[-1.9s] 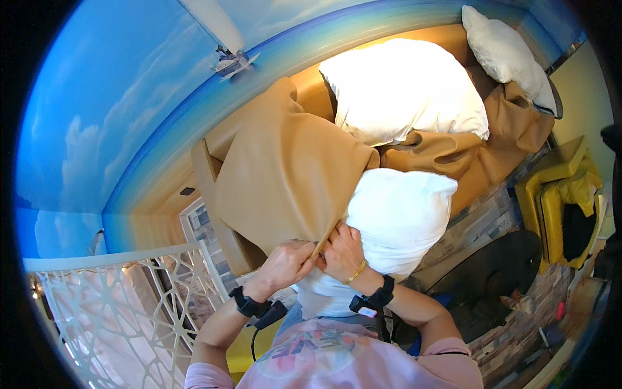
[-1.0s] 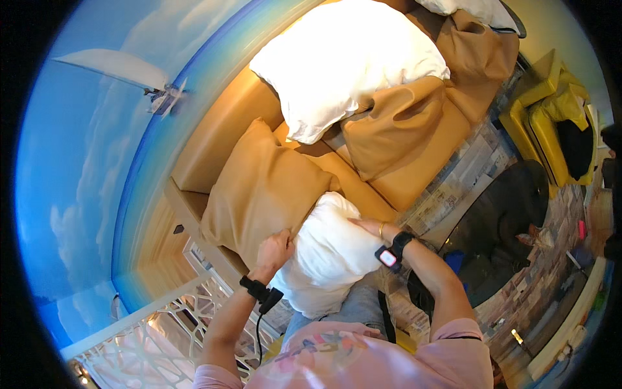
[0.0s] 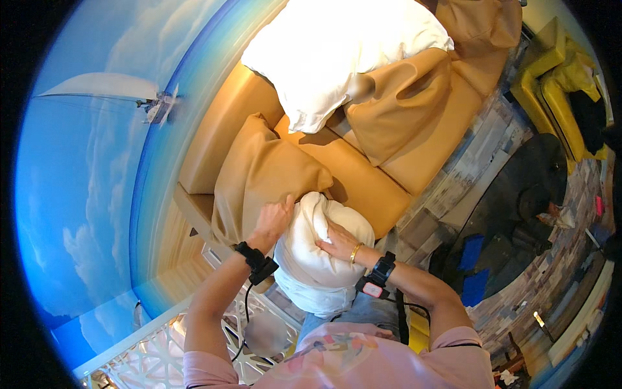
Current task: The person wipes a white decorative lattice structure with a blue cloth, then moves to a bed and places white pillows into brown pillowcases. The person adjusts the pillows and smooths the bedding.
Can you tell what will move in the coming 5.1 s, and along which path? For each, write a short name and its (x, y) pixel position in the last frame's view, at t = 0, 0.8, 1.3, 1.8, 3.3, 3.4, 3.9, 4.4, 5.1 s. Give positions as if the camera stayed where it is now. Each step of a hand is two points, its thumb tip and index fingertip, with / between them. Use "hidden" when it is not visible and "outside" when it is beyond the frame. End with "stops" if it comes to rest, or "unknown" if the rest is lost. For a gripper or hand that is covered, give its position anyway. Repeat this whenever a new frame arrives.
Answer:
white pillow: (321, 255) (344, 245) (344, 265) (345, 251) (317, 224) (303, 231) (243, 223) (240, 204) hidden
brown leather pillowcase: (262, 175) (270, 189) (271, 192) (273, 191) (227, 199) (239, 204) hidden hidden hidden
left hand: (291, 207)/(287, 207) (320, 224)/(320, 213) (324, 233)/(323, 227) (299, 241)/(297, 234) (248, 230)/(243, 223) (261, 237)/(254, 232) (242, 234)/(241, 224) (238, 231)/(236, 222) (234, 237)/(235, 225)
right hand: (316, 242)/(319, 211) (370, 209)/(375, 192) (339, 210)/(345, 204) (378, 226)/(384, 222) (325, 71)/(319, 78) (305, 94)/(306, 100) (285, 158)/(286, 133) (301, 259)/(291, 241) unknown

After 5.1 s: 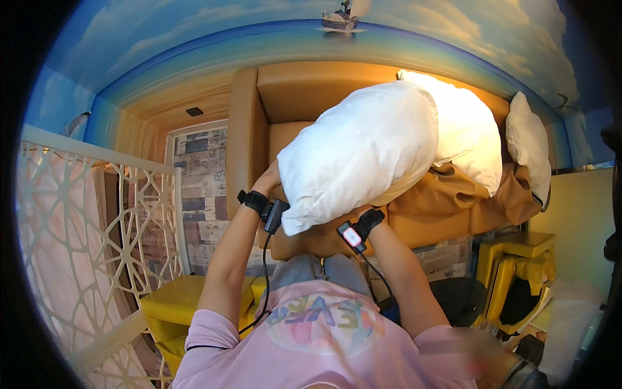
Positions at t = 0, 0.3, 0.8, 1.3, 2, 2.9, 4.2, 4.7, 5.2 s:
white pillow: hidden hidden hidden (370, 165) (398, 152) (364, 145) (319, 139) (353, 181) (380, 229)
brown leather pillowcase: hidden (327, 130) (306, 142) (304, 150) (309, 162) hidden (375, 197) (398, 226) (403, 235)
left hand: (302, 163)/(302, 155) (315, 163)/(317, 156) (308, 172)/(304, 170) (308, 175)/(306, 176) (333, 181)/(328, 186) (294, 160)/(286, 164) (323, 220)/(331, 216) (347, 252)/(347, 249) (375, 237)/(410, 198)

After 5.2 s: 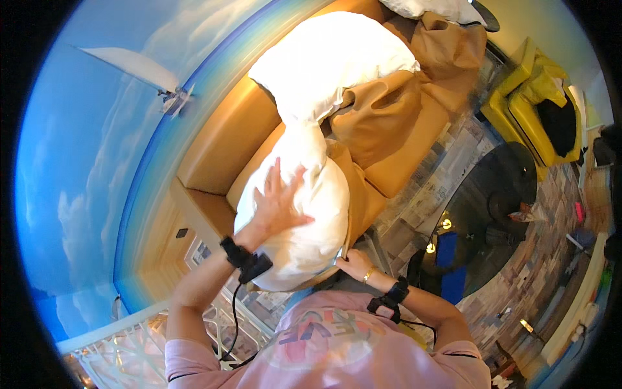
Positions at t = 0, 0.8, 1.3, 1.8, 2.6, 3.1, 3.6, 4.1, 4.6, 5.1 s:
white pillow: (301, 214) (301, 216) (293, 245) (299, 222) (275, 242) (272, 255) (297, 236) (282, 222) (273, 221) (281, 220)
brown leather pillowcase: (356, 190) (331, 159) (318, 186) (318, 165) (311, 197) (300, 212) (327, 176) (251, 234) (243, 241) (253, 236)
left hand: (308, 223)/(300, 167) (323, 235)/(326, 224) (338, 232)/(341, 226) (344, 218)/(345, 206) (320, 228)/(319, 217) (328, 228)/(328, 217) (301, 271)/(282, 230) (290, 247)/(271, 223) (256, 262)/(248, 257) (269, 264)/(256, 256)
right hand: (335, 256)/(345, 260) (340, 184)/(343, 181) (329, 231)/(329, 227) (331, 180)/(346, 187) (302, 219)/(315, 223) (309, 243)/(324, 248) (351, 187)/(362, 193) (290, 252)/(279, 235) (274, 267)/(255, 252) (282, 259)/(272, 254)

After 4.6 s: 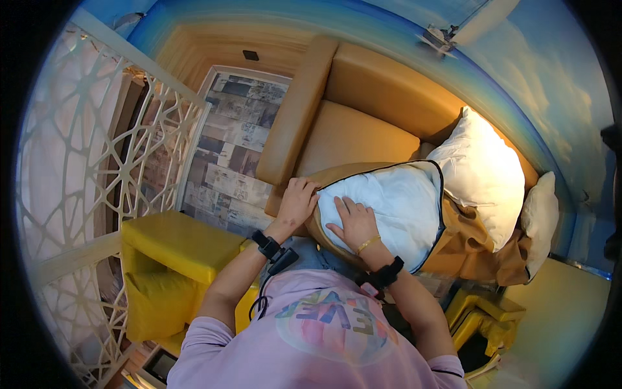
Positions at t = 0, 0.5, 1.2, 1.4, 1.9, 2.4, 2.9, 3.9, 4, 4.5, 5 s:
white pillow: (387, 214) (393, 223) (414, 241) (425, 248) (431, 262) (404, 244) (400, 248) (392, 279) (389, 282) (397, 277) (363, 267)
brown leather pillowcase: (335, 175) (346, 185) (342, 204) (349, 208) (368, 220) (373, 202) (390, 200) (393, 236) (392, 235) (397, 233) (397, 240)
left hand: (319, 199)/(318, 187) (322, 213)/(323, 195) (373, 227)/(365, 225) (387, 241)/(379, 239) (401, 267)/(390, 266) (357, 214)/(349, 212) (360, 220)/(368, 201) (365, 264)/(389, 261) (363, 265)/(390, 261) (369, 254)/(391, 251) (368, 255)/(390, 255)
right hand: (332, 227)/(338, 200) (348, 234)/(348, 222) (363, 262)/(358, 240) (366, 260)/(365, 246) (365, 266)/(364, 253) (340, 238)/(336, 228) (370, 288)/(381, 264) (356, 250)/(371, 235) (357, 245)/(371, 232) (372, 278)/(383, 263) (407, 253)/(417, 253)

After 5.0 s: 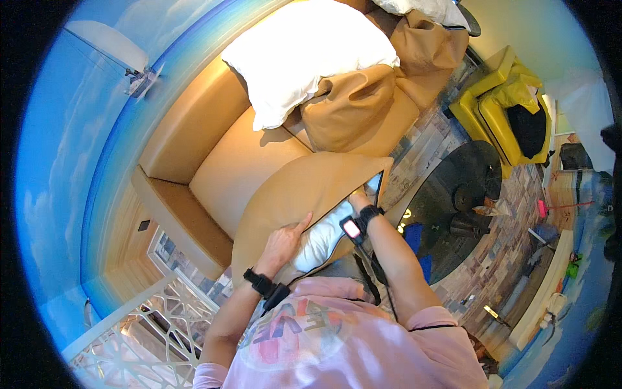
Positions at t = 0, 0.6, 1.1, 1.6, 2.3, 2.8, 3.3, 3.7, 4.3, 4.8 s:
white pillow: (326, 233) (332, 233) (333, 235) (298, 217) (226, 220) (234, 231) (249, 253) (272, 260) (272, 264) (263, 271)
brown leather pillowcase: (296, 199) (296, 197) (291, 203) (261, 189) (207, 262) (203, 214) (220, 206) (236, 219) (231, 236) (227, 238)
left hand: (296, 237)/(308, 213) (291, 237)/(304, 215) (294, 235)/(306, 214) (260, 211)/(265, 187) (257, 255)/(249, 233) (266, 249)/(269, 250) (244, 262)/(220, 231) (258, 256)/(248, 235) (257, 264)/(249, 251) (245, 302)/(231, 272)
right hand: (336, 180)/(346, 166) (346, 201)/(363, 182) (349, 213)/(360, 191) (335, 232)/(332, 231) (217, 183)/(221, 180) (221, 210)/(218, 208) (225, 226)/(217, 212) (245, 241)/(243, 239) (256, 248)/(248, 245) (257, 241)/(252, 240)

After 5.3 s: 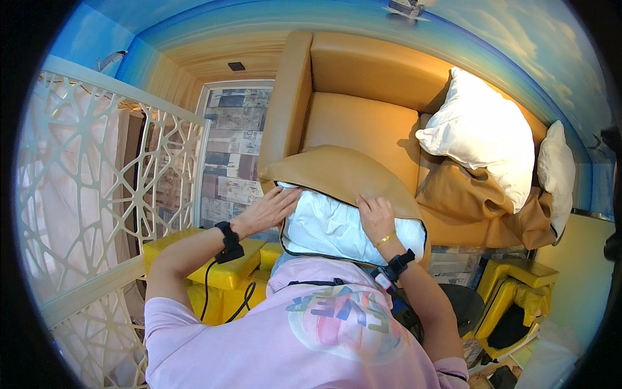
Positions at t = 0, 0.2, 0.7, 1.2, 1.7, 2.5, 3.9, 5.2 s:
white pillow: (335, 227) (334, 224) (358, 215) (350, 215) (347, 217) (364, 201) (395, 184) (408, 182)
brown leather pillowcase: (340, 175) (340, 176) (344, 169) (355, 167) (377, 175) (391, 158) (332, 191) (332, 175)
left hand: (281, 214)/(295, 200) (284, 238)/(304, 231) (325, 217)/(323, 213) (312, 223)/(329, 216) (327, 194)/(359, 166) (384, 166)/(385, 155) (361, 121)/(363, 119) (328, 164)/(328, 157)
right hand: (362, 207)/(359, 199) (362, 205)/(359, 197) (371, 198)/(368, 190) (364, 192)/(362, 177) (356, 194)/(358, 183) (375, 224)/(398, 198) (411, 241)/(411, 239) (350, 167)/(342, 164)

